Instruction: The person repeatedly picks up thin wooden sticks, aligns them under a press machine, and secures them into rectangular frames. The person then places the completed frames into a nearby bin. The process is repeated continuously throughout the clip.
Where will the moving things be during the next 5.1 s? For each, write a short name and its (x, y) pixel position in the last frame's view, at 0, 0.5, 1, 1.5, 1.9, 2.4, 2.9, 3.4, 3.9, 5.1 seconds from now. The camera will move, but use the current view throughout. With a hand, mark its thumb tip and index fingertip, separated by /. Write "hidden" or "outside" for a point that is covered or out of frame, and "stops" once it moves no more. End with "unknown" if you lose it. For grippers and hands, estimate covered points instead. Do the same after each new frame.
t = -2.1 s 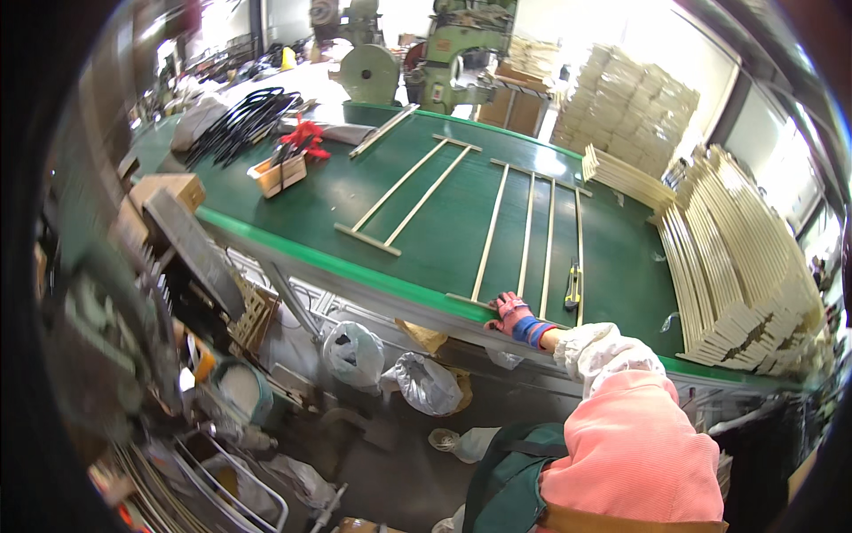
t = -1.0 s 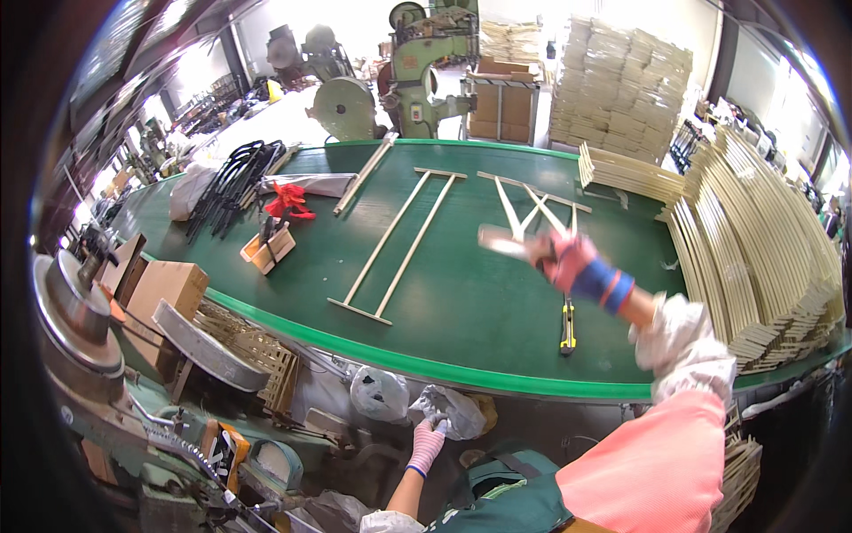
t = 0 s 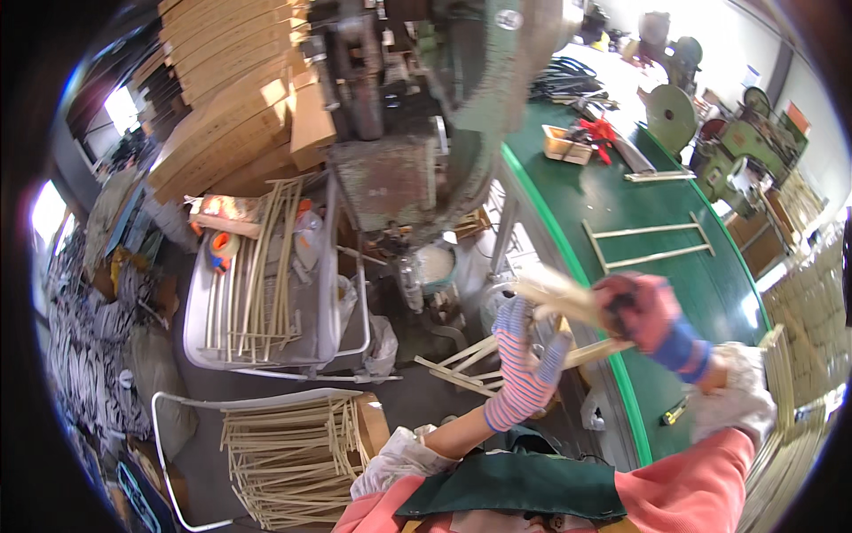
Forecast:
cream two-rail frame: (519, 333) (454, 310) (454, 310) (448, 313) (457, 314) (427, 330) (432, 331) (408, 323) (408, 323) (431, 323)
cream two-rail frame: (532, 357) (448, 326) (452, 333) (453, 350) (461, 358) (405, 401) (378, 408) (320, 464) (243, 414) (348, 419)
left hand: (560, 331)/(526, 288) (421, 281)/(426, 280) (418, 277)/(424, 278) (416, 279)/(423, 282) (417, 278)/(425, 292) (363, 331)/(375, 344) (309, 338)/(327, 350) (167, 444)/(173, 441) (396, 509)/(348, 488) (342, 384)/(359, 377)
right hand: (613, 301)/(602, 298) (448, 298)/(444, 302) (439, 267)/(430, 265) (433, 271)/(422, 265) (428, 272)/(415, 260) (416, 268)/(408, 267) (416, 261)/(415, 253) (384, 446)/(364, 431) (224, 374)/(225, 383) (435, 329)/(430, 301)

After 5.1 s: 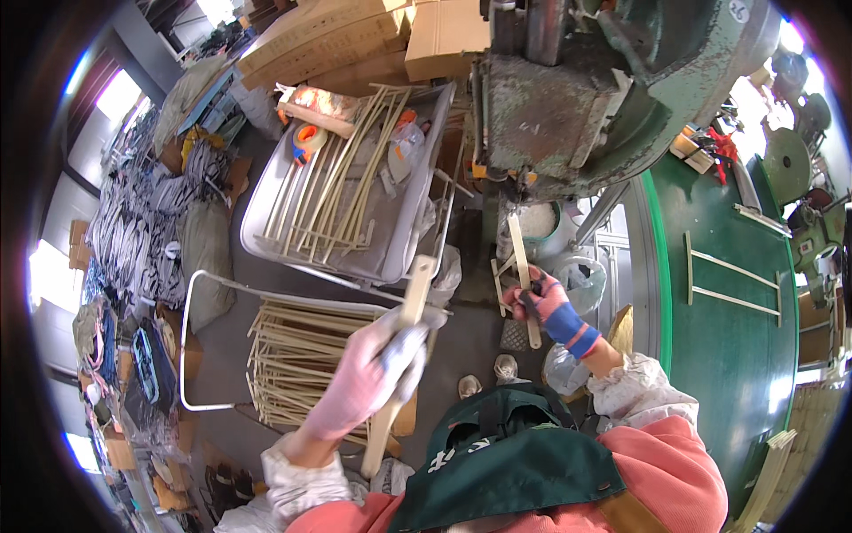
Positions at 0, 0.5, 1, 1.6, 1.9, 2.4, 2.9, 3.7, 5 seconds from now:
cream two-rail frame: (516, 284) (535, 269) (533, 265) (535, 262) (532, 261) (534, 257) (538, 269) (514, 294) (568, 347)
cream two-rail frame: (397, 360) (488, 280) (478, 281) (480, 276) (490, 272) (476, 257) (469, 267) (435, 258) (489, 364)
left hand: (412, 335)/(431, 330) (509, 240)/(513, 254) (506, 244)/(508, 256) (506, 252)/(507, 262) (498, 261)/(508, 250) (474, 252)/(469, 269) (469, 252)/(465, 267) (459, 250)/(433, 248) (499, 382)/(511, 353)
right hand: (518, 290)/(521, 258) (555, 269)/(543, 259) (562, 267)/(546, 249) (553, 272)/(559, 247) (554, 281)/(544, 248) (561, 263)/(555, 255) (560, 267)/(552, 259) (547, 299)/(528, 291) (586, 355)/(582, 373)

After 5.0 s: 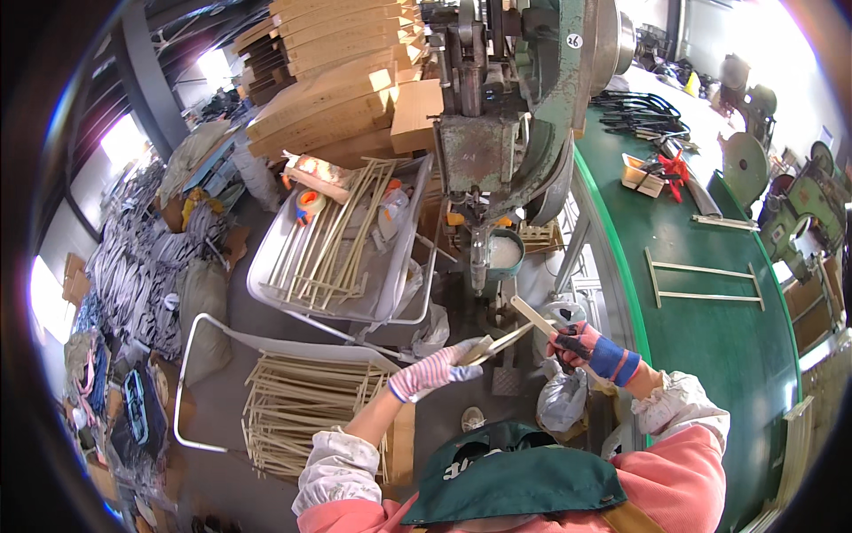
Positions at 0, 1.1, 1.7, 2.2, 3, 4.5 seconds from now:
cream two-rail frame: (532, 330) (503, 291) (503, 287) (493, 297) (492, 304) (511, 292)
cream two-rail frame: (469, 357) (476, 304) (480, 312) (468, 303) (468, 295) (450, 292)
left hand: (477, 369)/(487, 349) (481, 255)/(480, 264) (473, 284)/(475, 273) (467, 269)/(467, 259) (471, 260)/(475, 252) (469, 250)/(473, 261)
right hand: (550, 335)/(551, 355) (500, 260)/(505, 258) (506, 267)/(506, 264) (495, 248)/(486, 255) (488, 265)/(490, 266) (485, 257)/(485, 275)

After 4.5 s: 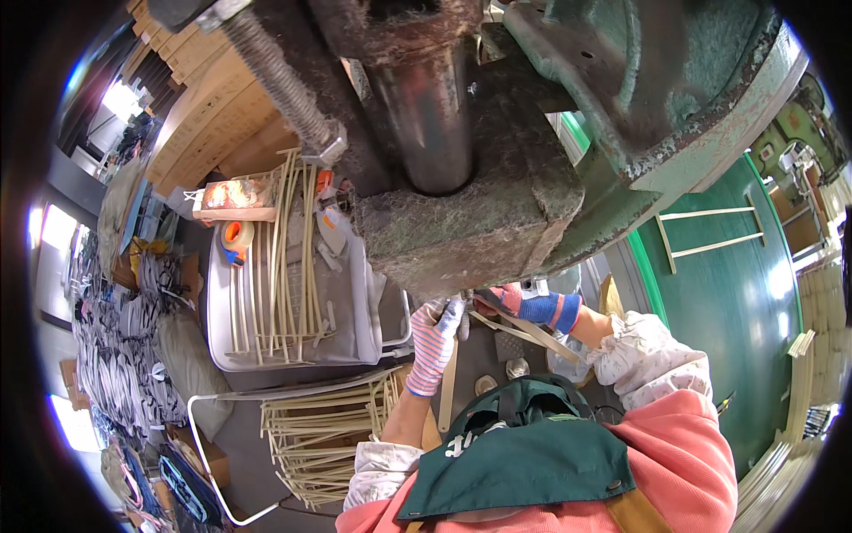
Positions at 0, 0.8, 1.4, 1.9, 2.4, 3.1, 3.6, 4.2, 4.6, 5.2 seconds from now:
cream two-rail frame: (523, 334) (497, 315) (512, 325) (514, 324) (542, 364) (482, 435) (417, 484) (455, 443) (471, 393) outside
cream two-rail frame: (449, 366) (453, 346) (434, 343) (436, 341) (462, 379) (482, 446) (383, 522) (402, 507) (445, 475) outside
left hand: (456, 299)/(465, 312) (461, 340)/(451, 322) (424, 351)/(430, 364) (421, 343)/(425, 345) (446, 365)/(435, 362) (542, 463)/(508, 445) outside outside (479, 505)/(469, 496) (450, 428)/(455, 428)
right hand: (475, 287)/(480, 307) (514, 337)/(508, 318) (537, 304)/(529, 302) (540, 304)/(531, 294) (566, 339)/(552, 328) (517, 418)/(501, 404) (442, 445)/(430, 436) (526, 457)/(507, 451) (528, 372)/(528, 356) outside

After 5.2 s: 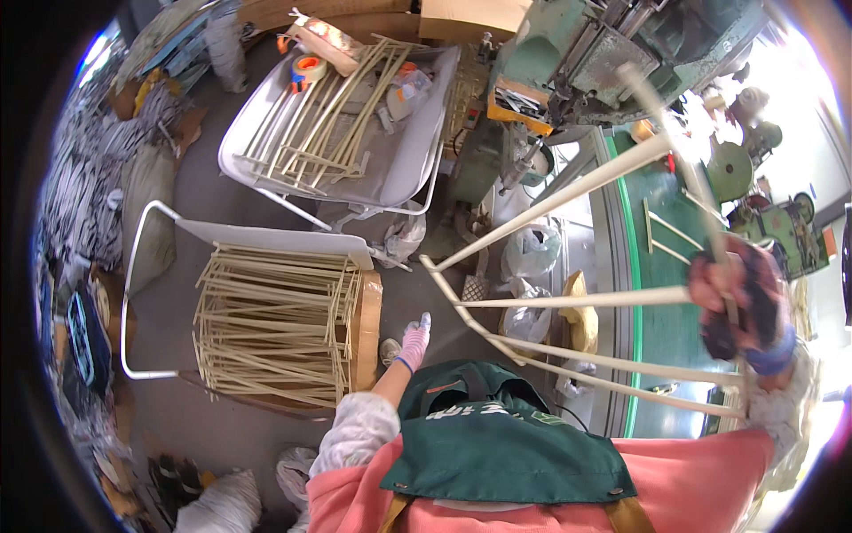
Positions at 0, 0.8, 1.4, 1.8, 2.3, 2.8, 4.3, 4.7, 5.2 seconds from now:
cream two-rail frame: (566, 247) (302, 410) (356, 516) (387, 527) outside outside outside outside outside
cream two-rail frame: (606, 376) (446, 483) (459, 493) (470, 489) (459, 531) outside outside outside outside
left hand: (428, 311)/(428, 320) outside outside outside outside outside outside outside outside
right hand: (739, 276)/(720, 283) (454, 289)/(406, 305) (304, 416)/(317, 427) (324, 443)/(329, 444) outside outside outside outside outside

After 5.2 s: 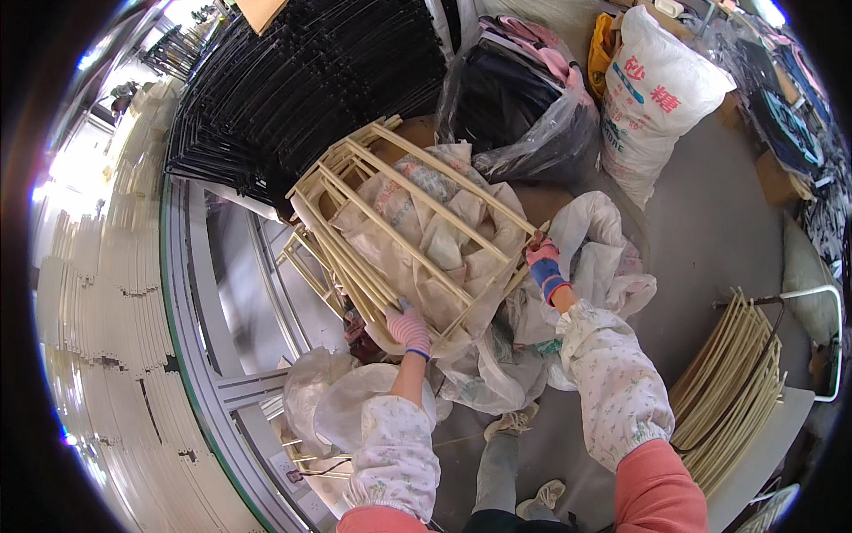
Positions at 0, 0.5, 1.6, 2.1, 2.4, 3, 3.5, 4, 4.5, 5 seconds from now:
cream two-rail frame: (433, 189) (416, 209) (416, 209) (416, 209) hidden hidden hidden hidden hidden hidden
left hand: (401, 296)/(394, 303) (449, 329)/(439, 304) outside outside outside outside outside unknown
right hand: (523, 249)/(531, 235) (527, 370)/(526, 373) outside outside unknown

